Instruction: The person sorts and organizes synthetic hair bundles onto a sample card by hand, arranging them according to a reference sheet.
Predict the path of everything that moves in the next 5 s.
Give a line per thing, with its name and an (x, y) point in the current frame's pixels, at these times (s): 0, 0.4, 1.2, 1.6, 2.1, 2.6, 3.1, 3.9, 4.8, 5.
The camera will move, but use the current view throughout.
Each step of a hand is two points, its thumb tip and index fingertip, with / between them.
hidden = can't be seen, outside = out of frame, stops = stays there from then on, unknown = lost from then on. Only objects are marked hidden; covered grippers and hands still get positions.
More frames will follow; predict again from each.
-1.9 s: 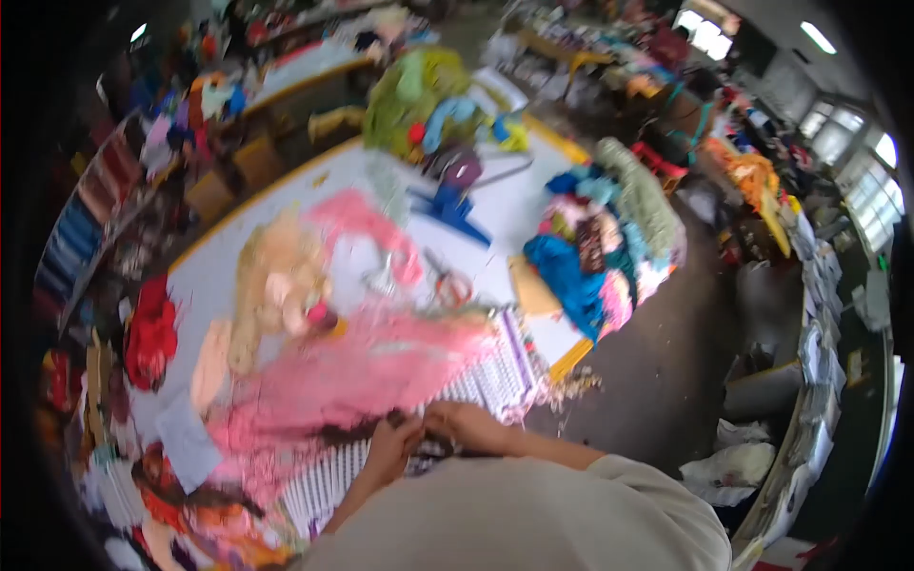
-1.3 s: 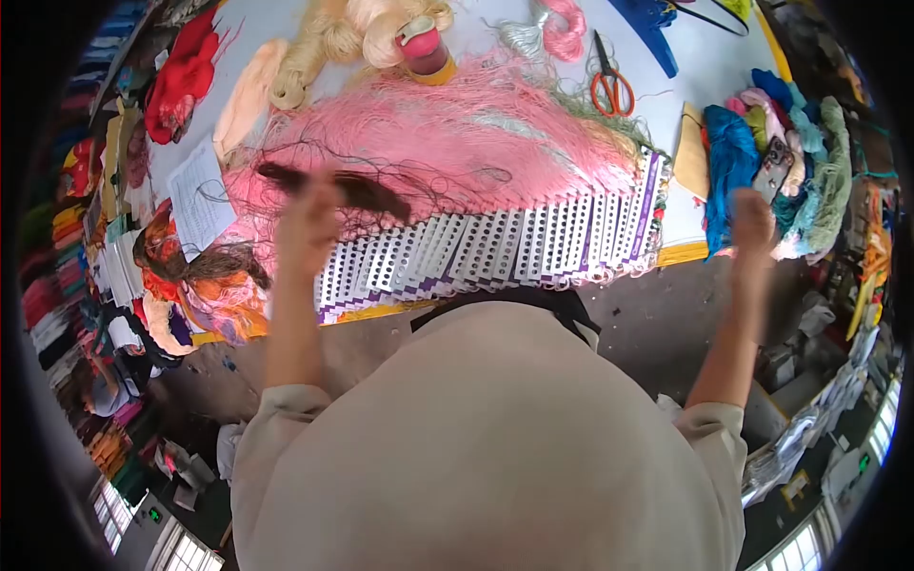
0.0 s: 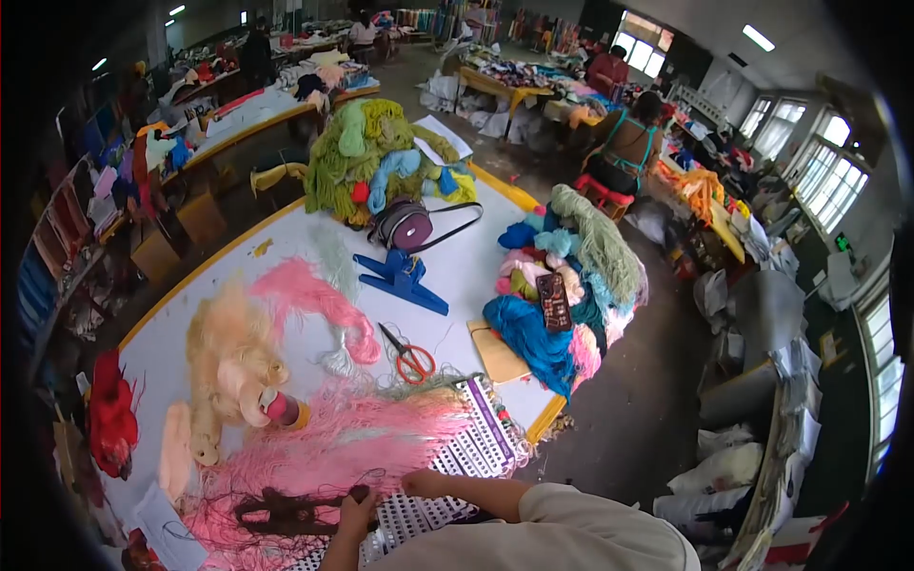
dark brown fiber bundle: (293, 514) (295, 517) (274, 517) (297, 523) (294, 524) (296, 503) (317, 494) (323, 498) (298, 504) (297, 503)
left hand: (375, 493)/(378, 500) (399, 503)/(406, 511) (228, 490)/(242, 492) (322, 489)/(347, 470) (319, 486)/(338, 486) (318, 504)/(325, 502) (404, 489)/(401, 492) (390, 491)/(396, 493) (250, 488)/(262, 485) (334, 484)/(356, 474)
right hand: (406, 493)/(408, 490) (394, 494)/(409, 493) (395, 498)/(390, 488) (354, 497)/(352, 490) (389, 469)/(383, 469) (513, 414)/(508, 407) (405, 481)/(402, 478) (407, 488)/(409, 485) (411, 500)/(408, 488) (383, 492)/(380, 486)

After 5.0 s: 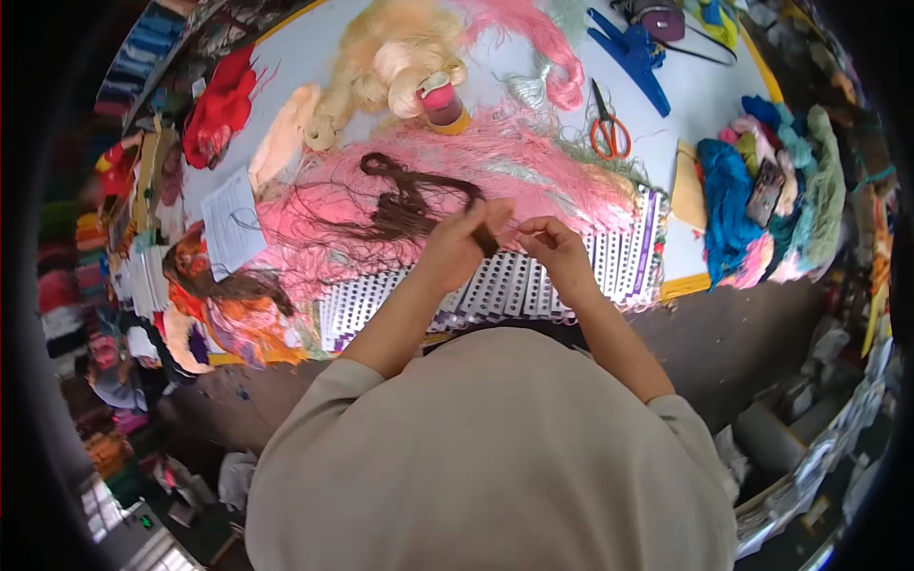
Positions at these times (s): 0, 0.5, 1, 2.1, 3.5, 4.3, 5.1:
dark brown fiber bundle: (408, 206) (432, 219) (405, 227) (435, 225) (386, 222) (413, 253) (407, 251)
left hand: (473, 201)/(505, 203) (532, 223)/(558, 217) (290, 194)/(297, 191) (533, 249)/(533, 255) (433, 218)/(444, 229) (522, 250)/(540, 251) (510, 249)/(523, 252)
right hand: (522, 242)/(522, 232) (534, 240)/(533, 236) (763, 280)/(761, 279) (551, 248)/(551, 245) (537, 265)/(537, 237) (521, 264)/(519, 269) (514, 263)/(514, 268)

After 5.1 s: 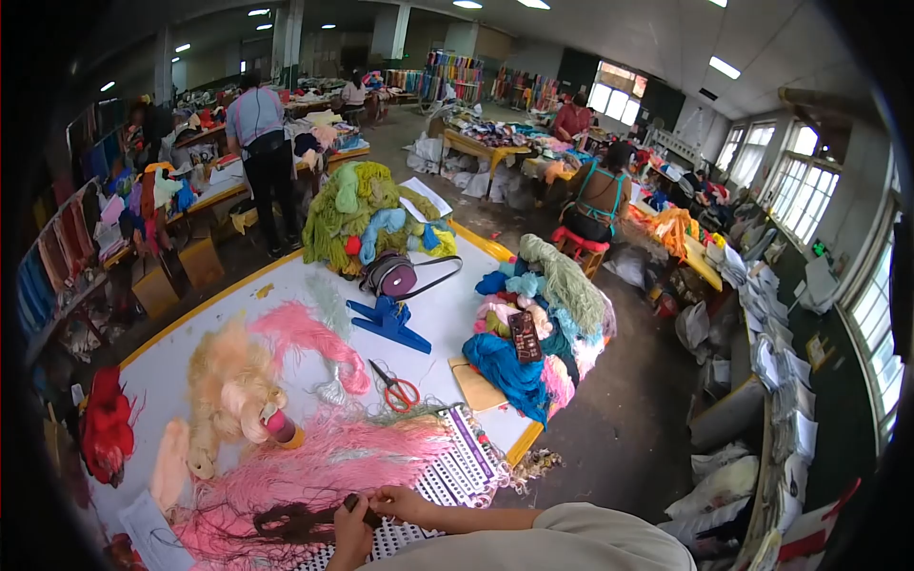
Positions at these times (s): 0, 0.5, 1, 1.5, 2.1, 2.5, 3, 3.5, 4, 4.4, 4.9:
dark brown fiber bundle: (304, 522) (304, 522) (294, 521) (268, 524) (313, 522) (320, 526) (320, 526) (311, 519) (320, 510) stops
left hand: (362, 495)/(372, 493) (363, 494)/(373, 489) (319, 496)/(327, 498) (170, 523)/(175, 517) (397, 505)/(400, 510) (406, 512)/(406, 522) (400, 511)/(401, 516) (348, 501)/(349, 510) (389, 496)/(393, 505) (402, 493)/(405, 498) (402, 492)/(404, 498)
right hand: (373, 503)/(376, 507) (372, 502)/(370, 503) (397, 477)/(392, 477) (605, 337)/(606, 344) (397, 496)/(398, 495) (402, 505)/(402, 506) (407, 510)/(407, 506) (422, 488)/(423, 492) (418, 478)/(421, 477) (414, 483)/(416, 481) (412, 485)/(415, 483)

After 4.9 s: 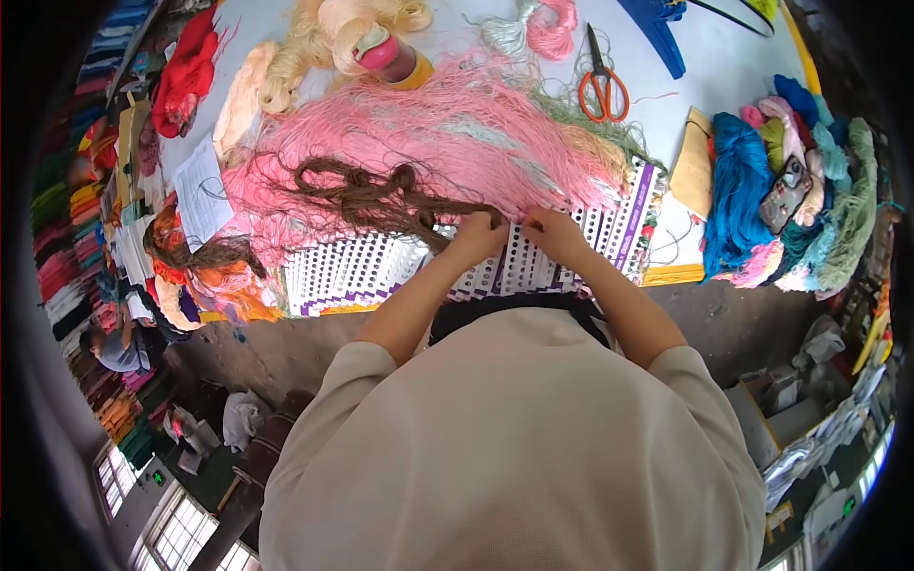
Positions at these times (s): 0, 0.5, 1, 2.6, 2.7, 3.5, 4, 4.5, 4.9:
dark brown fiber bundle: (386, 203) (386, 204) (385, 205) (367, 205) (348, 205) (264, 292) (286, 284) (317, 202) (386, 194)
left hand: (508, 230)/(503, 237) (490, 231)/(489, 234) (500, 231)/(484, 221) (331, 173)/(329, 182) (297, 170)/(303, 176) (319, 307)/(355, 286) (360, 281)/(397, 281) (252, 201)/(257, 202) (522, 235)/(516, 235)
right hand: (527, 231)/(532, 228) (527, 230)/(533, 228) (526, 229)/(533, 227) (518, 248)/(526, 233) (518, 247)/(526, 233) (353, 311)/(354, 307) (399, 301)/(401, 296) (789, 319)/(787, 315) (546, 230)/(546, 224)

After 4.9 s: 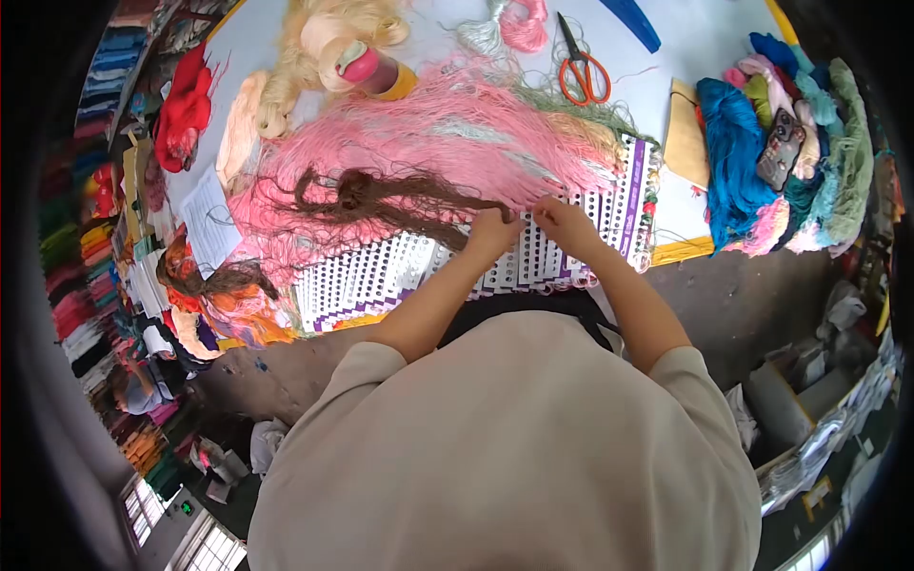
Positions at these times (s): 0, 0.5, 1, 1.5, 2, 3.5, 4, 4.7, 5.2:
dark brown fiber bundle: (383, 200) (404, 193) (381, 190) (389, 195) (362, 200) (371, 224) (385, 211) (404, 201) (402, 200)
left hand: (521, 225)/(515, 227) (533, 213)/(526, 216) (508, 204)/(504, 210) (541, 224)/(544, 228) (465, 211)/(460, 218) (293, 187)/(300, 195) (496, 217)/(502, 222) (533, 215)/(529, 225) (545, 216)/(550, 217)
right hand: (543, 216)/(544, 211) (530, 209)/(528, 203) (534, 211)/(536, 212) (537, 220)/(532, 216) (530, 245)/(532, 223) (702, 257)/(694, 265) (594, 215)/(595, 212) (547, 209)/(550, 207) (546, 215)/(542, 203)

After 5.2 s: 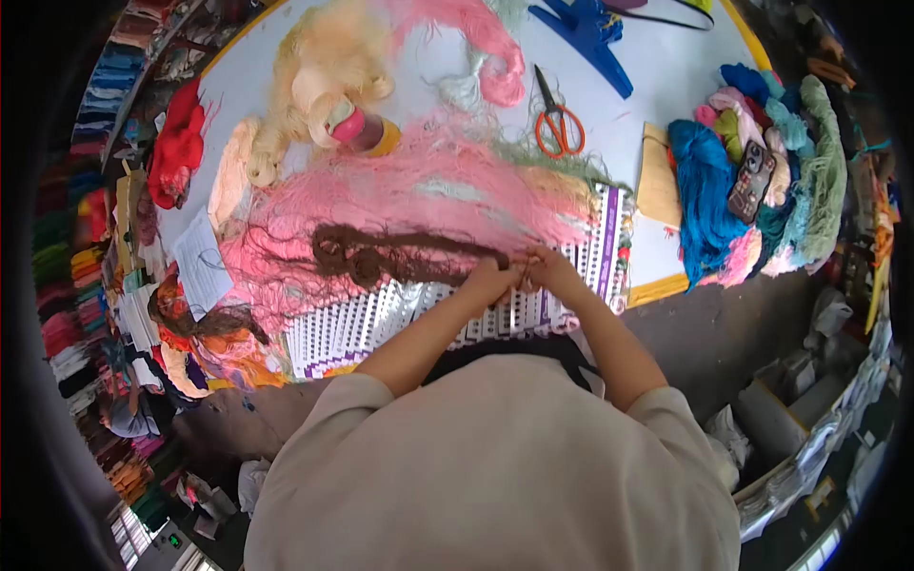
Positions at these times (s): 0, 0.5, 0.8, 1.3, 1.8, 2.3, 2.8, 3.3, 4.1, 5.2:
dark brown fiber bundle: (388, 258) (350, 261) (346, 276) (325, 327) (334, 315) (336, 254) (399, 252) (402, 251) (404, 253) (373, 254)
left hand: (522, 271)/(527, 271) (418, 249)/(415, 254) (307, 234)/(326, 233) (415, 315)/(446, 288) (403, 264)/(432, 250) (291, 248)/(294, 243) (527, 270)/(521, 274) (515, 263)/(510, 268) (534, 271)/(544, 264) (332, 208)/(351, 213)
right hand: (523, 269)/(519, 257) (516, 283)/(521, 267) (507, 282)/(517, 270) (433, 311)/(431, 303) (474, 287)/(468, 281) (741, 288)/(735, 286) (535, 263)/(537, 258) (536, 259)/(537, 256) (535, 262)/(531, 253) (527, 278)/(532, 261)

